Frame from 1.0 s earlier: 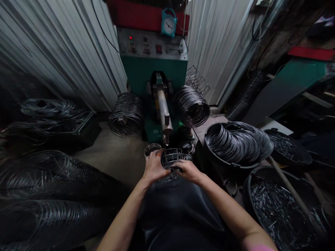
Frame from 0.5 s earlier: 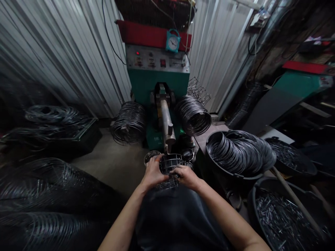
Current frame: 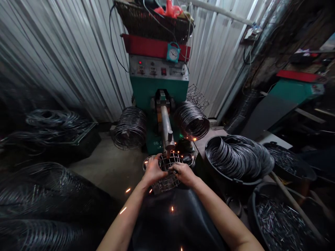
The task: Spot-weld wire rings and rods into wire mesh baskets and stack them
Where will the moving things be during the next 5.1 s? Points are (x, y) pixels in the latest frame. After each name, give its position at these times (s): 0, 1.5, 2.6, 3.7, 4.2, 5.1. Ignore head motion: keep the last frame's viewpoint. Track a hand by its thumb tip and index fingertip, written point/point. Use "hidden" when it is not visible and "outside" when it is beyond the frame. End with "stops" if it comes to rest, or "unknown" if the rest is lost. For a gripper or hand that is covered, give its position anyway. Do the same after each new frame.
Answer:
round wire mesh basket: (170, 163) (156, 161) (175, 178) (172, 178) (169, 168) (168, 161)
bunch of short metal rods: hidden (198, 189) (187, 180) (180, 186) (175, 175) (181, 170)
left hand: (167, 171)/(162, 154) (160, 169)/(149, 155) (174, 189)/(166, 165) (168, 191)/(164, 167) (165, 179)/(161, 158) (165, 168)/(157, 151)
right hand: (174, 172)/(168, 171) (197, 182)/(198, 182) (186, 187)/(183, 182) (176, 191)/(171, 188) (171, 179)/(167, 177) (174, 169)/(174, 163)

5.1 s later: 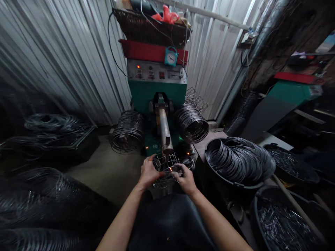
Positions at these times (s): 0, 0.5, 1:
round wire mesh basket: (166, 165) (164, 158) (166, 160)
bunch of short metal rods: (180, 174) (194, 210) (198, 210)
right hand: (173, 174)/(173, 168) (188, 200)/(189, 198) (196, 201)/(194, 199)

